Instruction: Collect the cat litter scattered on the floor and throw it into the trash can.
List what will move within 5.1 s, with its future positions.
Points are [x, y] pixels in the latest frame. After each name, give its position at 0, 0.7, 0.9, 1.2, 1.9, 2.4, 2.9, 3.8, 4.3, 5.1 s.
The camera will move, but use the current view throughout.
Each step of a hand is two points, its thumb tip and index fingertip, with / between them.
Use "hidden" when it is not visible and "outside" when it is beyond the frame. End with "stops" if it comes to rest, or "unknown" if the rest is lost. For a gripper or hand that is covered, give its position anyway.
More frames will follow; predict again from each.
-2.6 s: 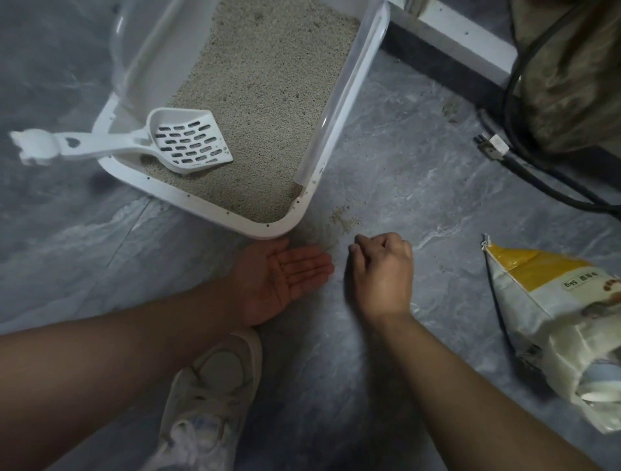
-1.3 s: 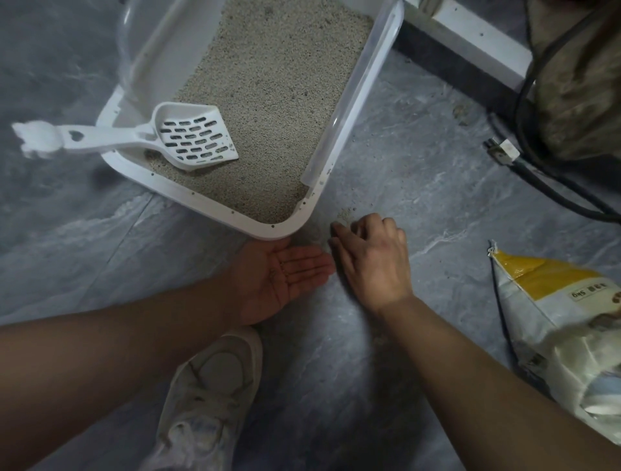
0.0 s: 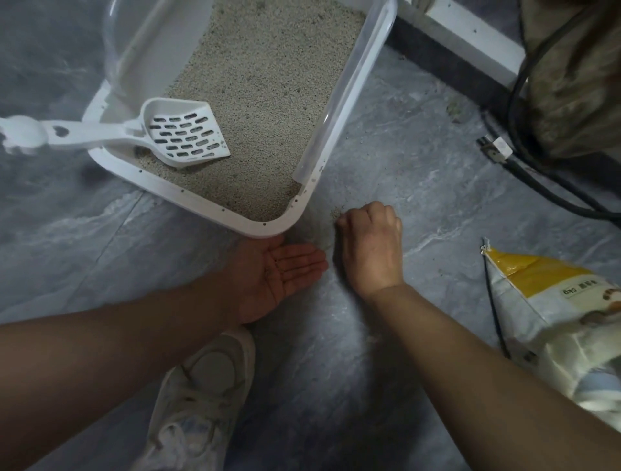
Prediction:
small bunch of cat litter granules: [338, 214] [338, 214] [338, 214] [338, 214] [296, 253] [266, 281] stops
left hand: [287, 239]/[314, 254] [285, 240]/[315, 257] [285, 239]/[314, 255] [285, 239]/[315, 257] [283, 238]/[306, 250] [284, 237]/[309, 253] [285, 238]/[312, 255] [288, 241]/[313, 254] [296, 246]/[326, 261] [290, 239]/[320, 253]
right hand: [349, 222]/[351, 230] [353, 237]/[358, 229] [337, 231]/[346, 229] [336, 222]/[338, 222] [310, 255]/[304, 259] [332, 239]/[325, 204] [339, 221]/[342, 201] [321, 252]/[316, 259] [343, 229]/[353, 222] [343, 242]/[338, 240]

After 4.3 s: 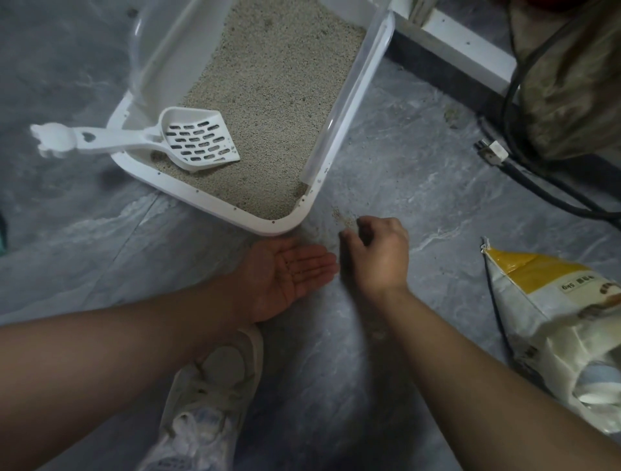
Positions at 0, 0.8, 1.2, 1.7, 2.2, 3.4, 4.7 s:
small bunch of cat litter granules: [280, 280] [278, 277] [219, 354] hidden hidden hidden hidden
left hand: [302, 244]/[331, 258] [296, 238]/[325, 250] [308, 240]/[349, 253] unknown
right hand: [347, 228]/[357, 222] [347, 240]/[342, 238] [308, 286]/[300, 281] unknown

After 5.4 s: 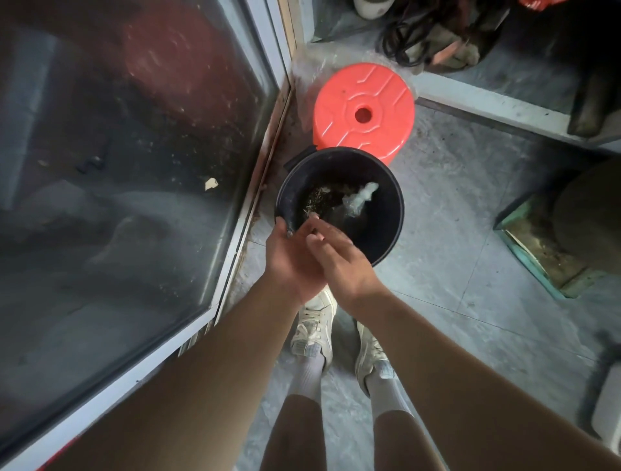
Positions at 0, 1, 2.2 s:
left hand: [286, 217]/[327, 222] [336, 212]/[326, 206] [368, 206]/[369, 199]
right hand: [309, 237]/[308, 219] [391, 204]/[331, 213] [366, 194]/[334, 208]

